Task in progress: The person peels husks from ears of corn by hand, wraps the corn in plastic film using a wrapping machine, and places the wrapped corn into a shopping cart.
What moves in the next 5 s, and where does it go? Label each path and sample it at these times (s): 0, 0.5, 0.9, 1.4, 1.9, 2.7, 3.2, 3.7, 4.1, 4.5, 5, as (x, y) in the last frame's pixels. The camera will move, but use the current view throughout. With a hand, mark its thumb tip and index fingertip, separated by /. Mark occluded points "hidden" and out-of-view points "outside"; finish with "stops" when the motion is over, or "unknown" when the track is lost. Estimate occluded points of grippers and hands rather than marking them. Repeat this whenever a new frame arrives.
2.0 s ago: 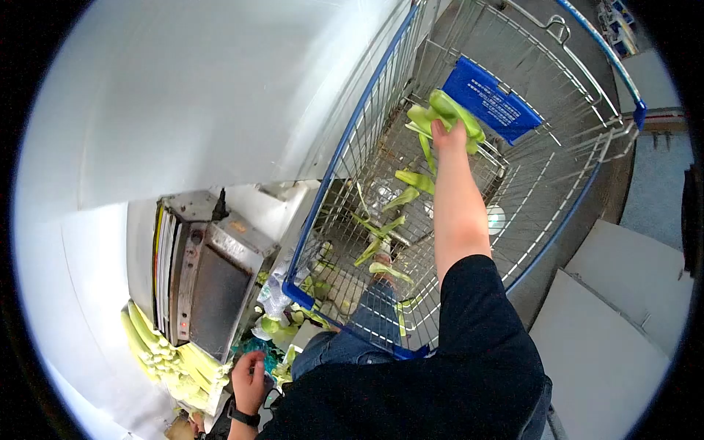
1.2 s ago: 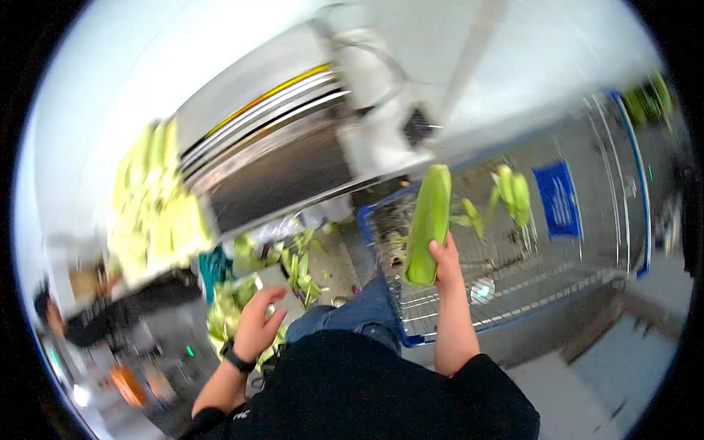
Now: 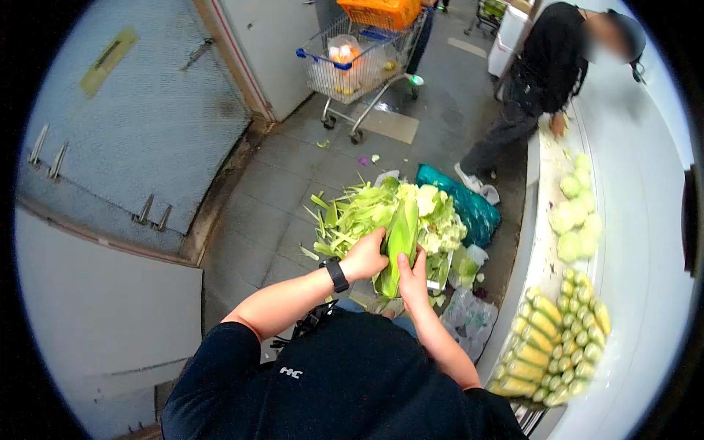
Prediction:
ear of corn: (400, 242) (418, 224) (473, 240) (457, 234) (441, 236) (436, 247) (460, 236) (458, 242) (469, 274) (473, 262) (471, 252)
handful of pale green corn husks: hidden hidden hidden hidden hidden hidden (435, 237) (434, 250) (434, 259) (427, 229) hidden
left hand: (384, 253)/(385, 237) (397, 226)/(404, 204) (381, 201)/(387, 190) (462, 204)/(477, 186) (445, 197)/(449, 189) (441, 219)/(447, 218) (417, 237)/(428, 229) (432, 240)/(435, 234) (423, 249)/(420, 248) (420, 238)/(422, 215) (465, 253)/(459, 245)
right hand: (399, 250)/(409, 240) (417, 215)/(417, 213) (485, 227)/(474, 223) (465, 232)/(456, 226) (448, 231)/(443, 225) (459, 212)/(448, 211) (489, 224)/(476, 220) (465, 232)/(456, 231) (480, 260)/(473, 260) (490, 257)/(474, 250) (479, 247)/(475, 244)

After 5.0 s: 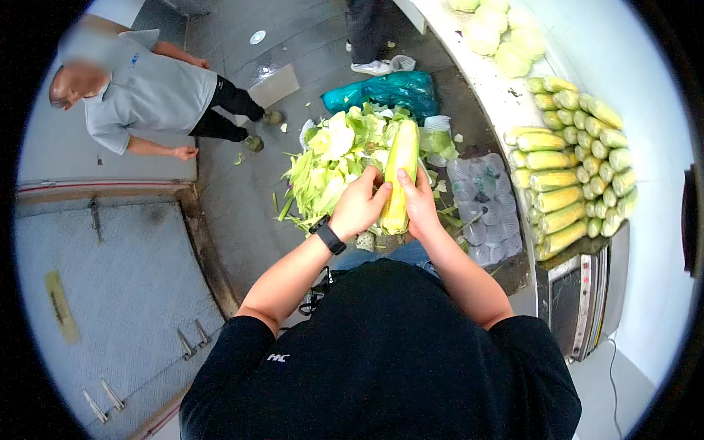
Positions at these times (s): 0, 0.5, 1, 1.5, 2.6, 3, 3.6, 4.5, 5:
ear of corn: (399, 176) (381, 230) (397, 248) (438, 287) (564, 325) (610, 332) (614, 310) stops
pale green inner corn husk: hidden hidden (373, 220) (356, 170) hidden hidden hidden hidden hidden
left hand: (391, 186)/(381, 180) (361, 228)/(358, 226) (349, 216)/(345, 219) (342, 169)/(340, 173) (564, 322)/(579, 293) (611, 313)/(622, 306) (616, 291)/(622, 288) stops
right hand: (401, 166)/(399, 159) (385, 220)/(390, 204) (406, 242)/(403, 224) (449, 282)/(434, 270) (548, 355)/(571, 338) (597, 358)/(611, 350) (607, 331)/(617, 324) stops

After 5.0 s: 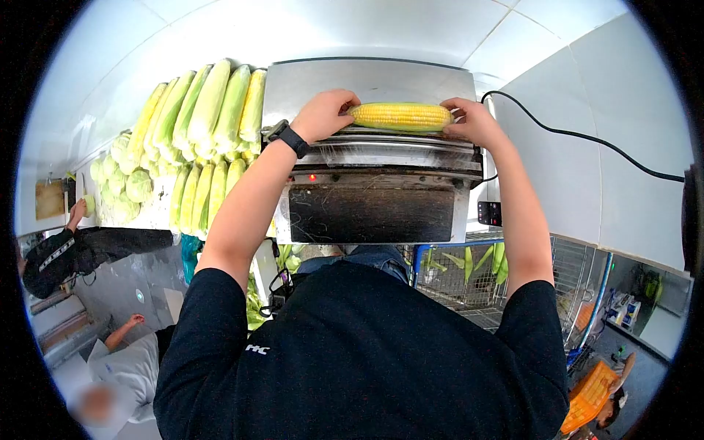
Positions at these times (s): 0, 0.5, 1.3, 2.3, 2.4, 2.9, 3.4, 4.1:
clear plastic wrapping film: (396, 154) (396, 154) (401, 153) (400, 152) (399, 151) (404, 151) (397, 147) (401, 120)
left hand: (350, 114)/(355, 100) (326, 138)/(331, 131) (325, 156)/(324, 153) (323, 153)/(322, 150) (320, 152)/(320, 148) (326, 155)/(327, 154) (329, 141)/(330, 136) (306, 106)/(305, 106)
right hand: (446, 127)/(441, 104) (467, 136)/(467, 114) (476, 166)/(473, 160) (473, 158)/(474, 154) (475, 157)/(477, 153) (476, 158)/(478, 154) (470, 151)/(470, 144) (510, 123)/(509, 122)

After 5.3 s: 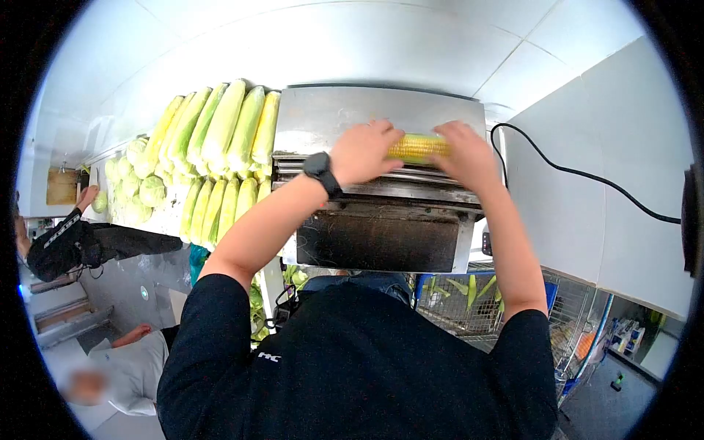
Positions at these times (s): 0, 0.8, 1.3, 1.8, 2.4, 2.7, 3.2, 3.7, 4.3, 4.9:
ear of corn: (418, 148) (409, 206) (398, 230) (387, 256) (327, 297) (291, 295) (273, 356) (261, 370) (238, 364) (227, 359)
clear plastic wrapping film: (418, 157) (410, 194) (400, 202) (388, 228) (322, 296) (291, 296) (277, 343) (264, 358) (240, 356) (229, 348)
left hand: (394, 160)/(396, 134) (391, 222)/(388, 195) (378, 240)/(380, 215) (369, 267)/(367, 246) (283, 282)/(287, 274) (219, 303)/(208, 289) (203, 360)/(251, 377) (273, 404)/(273, 384) (235, 395)/(234, 380) (226, 394)/(225, 380)
right hand: (432, 153)/(438, 127) (422, 226)/(430, 191) (411, 245)/(418, 219) (401, 266)/(406, 243) (337, 317)/(342, 303) (287, 330)/(299, 307) (289, 387)/(293, 368) (297, 410)/(291, 397) (284, 387)/(281, 380) (270, 417)/(265, 420)

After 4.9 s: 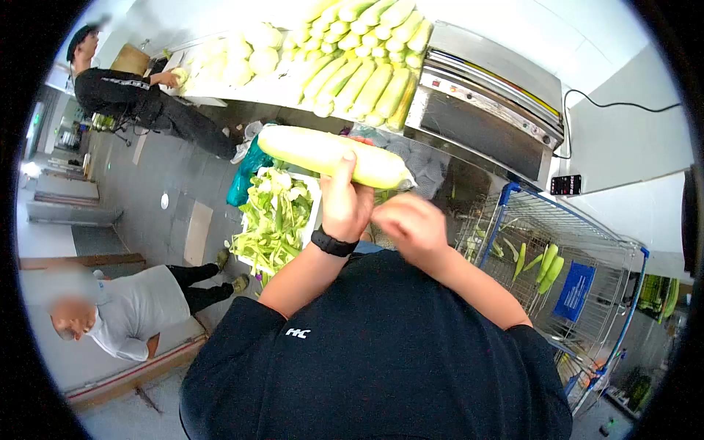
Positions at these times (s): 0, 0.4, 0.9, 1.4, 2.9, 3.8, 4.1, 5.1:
ear of corn: (333, 156) (359, 142) (370, 145) (392, 140) (293, 83) hidden hidden hidden
clear plastic wrapping film: (333, 156) (359, 142) (370, 145) (392, 140) (293, 83) hidden hidden hidden
long green corn husk leaf: (520, 261) (520, 261) (520, 261) (520, 261) (520, 261) (523, 253) (537, 263) (517, 220)
left hand: (349, 150)/(355, 136) (390, 146)/(409, 130) (410, 146)/(430, 134) (363, 67)/(379, 70) (293, 70)/(294, 67) (519, 232)/(521, 233) (524, 242)/(525, 243) (522, 221)/(520, 224)
right hand: (380, 220)/(378, 215) (409, 188)/(427, 136) (419, 208)/(447, 157) (388, 169)/(407, 121) (388, 153)/(398, 152) (519, 261)/(523, 263) (528, 268)/(531, 271) (515, 254)/(520, 251)

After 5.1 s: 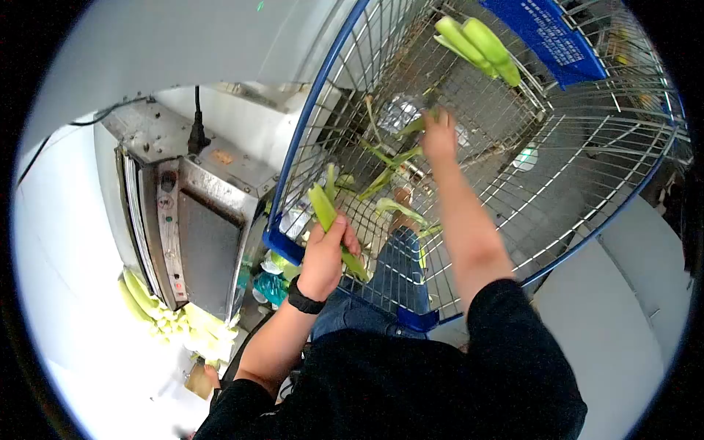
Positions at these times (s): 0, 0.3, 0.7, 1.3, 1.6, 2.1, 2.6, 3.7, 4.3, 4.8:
long green corn husk leaf: (333, 229) (325, 240) (321, 239) (323, 236) (322, 237) (323, 233) (317, 242) (324, 367) hidden hidden
bunch of corn husk scraps: (391, 163) (389, 164) (388, 168) (380, 157) (376, 149) (378, 165) (407, 173) hidden hidden hidden
left hand: (339, 212)/(344, 218) (335, 226)/(340, 229) (331, 228)/(337, 228) (331, 226)/(338, 226) (331, 224)/(338, 225) (335, 224)/(341, 223) (328, 238)/(332, 231) (324, 369)/(328, 369) (325, 344)/(326, 338) (310, 349)/(307, 332)
right hand: (431, 125)/(428, 110) (411, 151)/(408, 141) (404, 165)/(403, 157) (384, 167)/(391, 156) (373, 159)/(380, 139) (373, 169)/(382, 161) (389, 184)/(399, 173) (316, 360)/(321, 347) (376, 354)/(381, 342) (497, 95)/(500, 95)

